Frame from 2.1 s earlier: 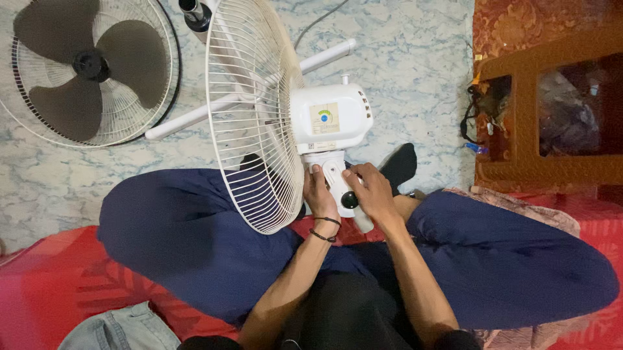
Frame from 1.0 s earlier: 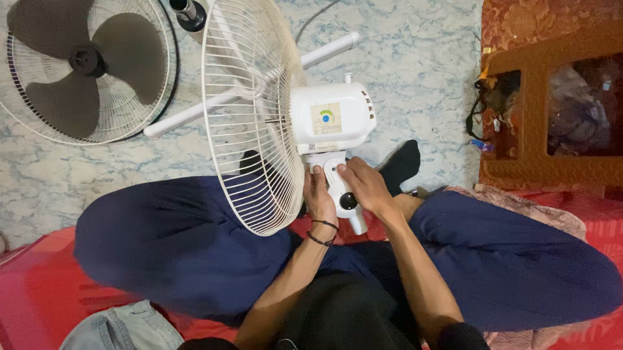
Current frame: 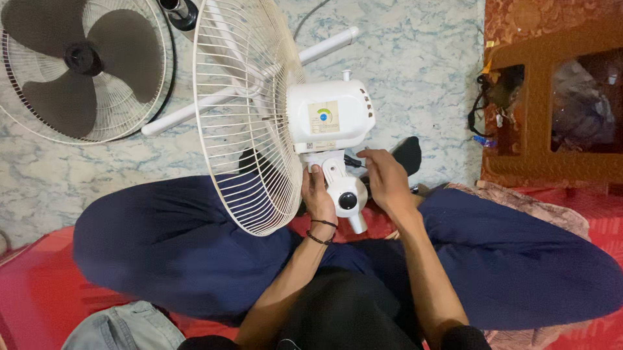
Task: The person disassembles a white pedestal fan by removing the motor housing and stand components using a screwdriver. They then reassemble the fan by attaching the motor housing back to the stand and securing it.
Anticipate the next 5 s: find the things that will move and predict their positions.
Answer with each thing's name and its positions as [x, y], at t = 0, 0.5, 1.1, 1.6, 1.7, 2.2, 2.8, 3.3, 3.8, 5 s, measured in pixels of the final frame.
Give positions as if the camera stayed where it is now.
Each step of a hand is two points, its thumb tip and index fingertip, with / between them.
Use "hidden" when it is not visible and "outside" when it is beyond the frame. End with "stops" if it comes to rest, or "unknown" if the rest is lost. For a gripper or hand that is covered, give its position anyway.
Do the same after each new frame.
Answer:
white fan head with motor housing and rear grille: [288, 118] [288, 118] [293, 119] [295, 118] [295, 118] [297, 117] [297, 117] [298, 117] [306, 117] [303, 112]
right hand: [369, 160]/[363, 154] [339, 178]/[342, 167] [332, 177]/[338, 173] [330, 174]/[344, 177] [330, 173]/[344, 178] [327, 173]/[347, 176] [339, 179]/[339, 167] [335, 177]/[340, 169] [333, 173]/[343, 174] [333, 170]/[341, 173]

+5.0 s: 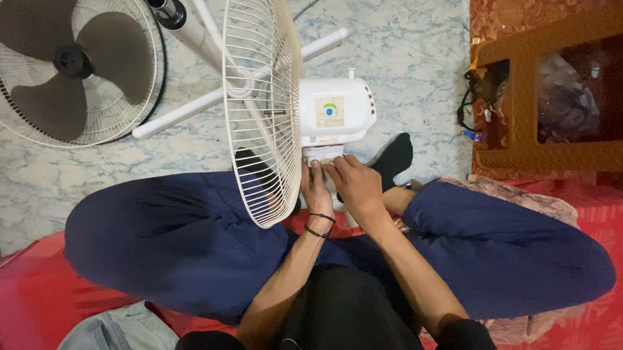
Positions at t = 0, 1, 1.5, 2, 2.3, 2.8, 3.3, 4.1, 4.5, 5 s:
white fan head with motor housing and rear grille: [298, 113] [295, 111] [282, 110] [287, 108] [299, 107] [297, 105] [299, 107] [305, 104] stops
black-handled screwdriver: hidden [354, 161] [348, 155] [371, 132] [422, 144] [374, 180] [369, 181] [357, 172] [351, 172] [357, 170]
left hand: [314, 162]/[311, 151] [313, 160]/[317, 149] [309, 159]/[314, 151] [311, 158]/[319, 151] [315, 157]/[319, 149] [316, 156]/[315, 146] [317, 157]/[321, 149] [316, 156]/[323, 153] stops
right hand: [328, 169]/[337, 171] [387, 145]/[391, 140] [352, 160]/[351, 147] [367, 142]/[374, 120] [408, 150]/[436, 126] [366, 187]/[396, 173] [360, 187]/[388, 174] [355, 184]/[367, 168] [351, 191]/[365, 178] [348, 181]/[376, 176]

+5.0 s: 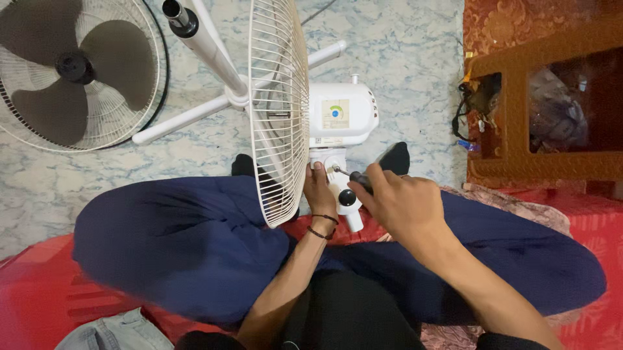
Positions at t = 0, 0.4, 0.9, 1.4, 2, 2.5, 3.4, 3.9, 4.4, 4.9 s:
white fan head with motor housing and rear grille: [309, 115] [309, 114] [310, 114] [311, 114] [314, 114] [314, 115] [321, 112] [325, 112] stops
right hand: [350, 189]/[377, 183] [352, 190]/[376, 179] [354, 187]/[381, 173] [356, 188]/[375, 179] [354, 189]/[383, 177] [354, 187]/[382, 177] [366, 184]/[394, 182] [361, 187]/[383, 181] stops

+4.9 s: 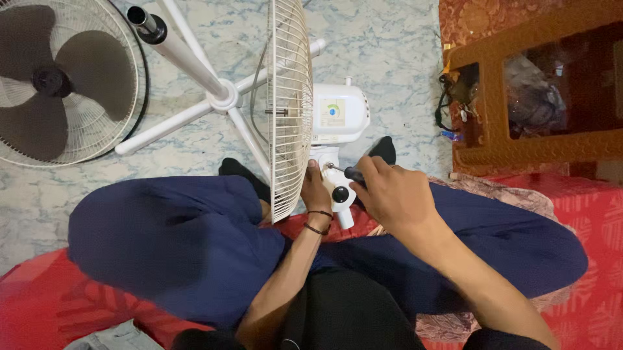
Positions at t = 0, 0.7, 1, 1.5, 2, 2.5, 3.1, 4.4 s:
right hand: [350, 185]/[368, 172] [347, 179]/[377, 175] [352, 183]/[369, 169] [354, 184]/[368, 171] [354, 184]/[371, 169] [352, 182]/[369, 169] [351, 184]/[378, 175] [356, 178]/[382, 172]

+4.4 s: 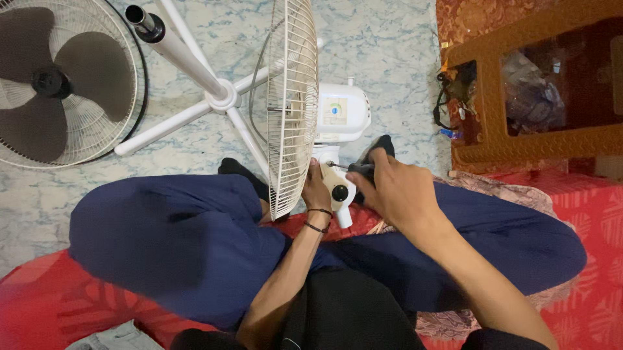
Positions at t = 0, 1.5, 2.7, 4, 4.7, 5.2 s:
right hand: [354, 176]/[380, 169] [345, 176]/[371, 170] [349, 179]/[375, 169] [351, 179]/[370, 166] [364, 194]/[361, 171] [360, 185]/[362, 173]

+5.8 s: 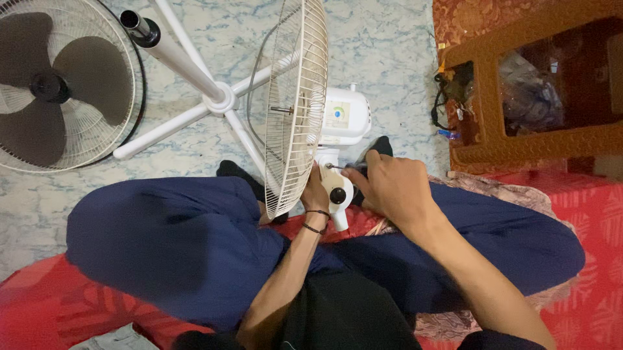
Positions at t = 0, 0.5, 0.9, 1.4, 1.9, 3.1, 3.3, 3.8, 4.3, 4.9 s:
white fan head with motor housing and rear grille: [317, 114] [318, 115] [318, 114] [318, 115] [317, 115] [320, 113] [317, 112] [317, 104] [331, 94] [348, 84]
small metal screw: [329, 166] [329, 167] [329, 166] [329, 165] [328, 166] [329, 165] [327, 165] [329, 164] [339, 156] [344, 147]
black-handled screwdriver: [355, 169] [356, 170] [352, 169] [353, 169] [352, 169] [361, 165] [418, 142] [393, 129] [380, 127] hidden
left hand: [313, 165]/[311, 160] [313, 164]/[312, 160] [312, 164]/[311, 159] [313, 164]/[312, 161] [313, 165]/[313, 161] [313, 164]/[311, 160] [311, 162]/[309, 156] [314, 157]/[317, 152] [324, 150]/[329, 146] [335, 137]/[340, 140]
right hand: [351, 180]/[374, 167] [354, 185]/[363, 167] [348, 179]/[372, 174] [358, 195]/[359, 179] [356, 187]/[365, 173] [356, 173]/[376, 161] [411, 145]/[424, 140] [391, 133]/[400, 137] [371, 140]/[385, 132] [410, 112]/[399, 102]

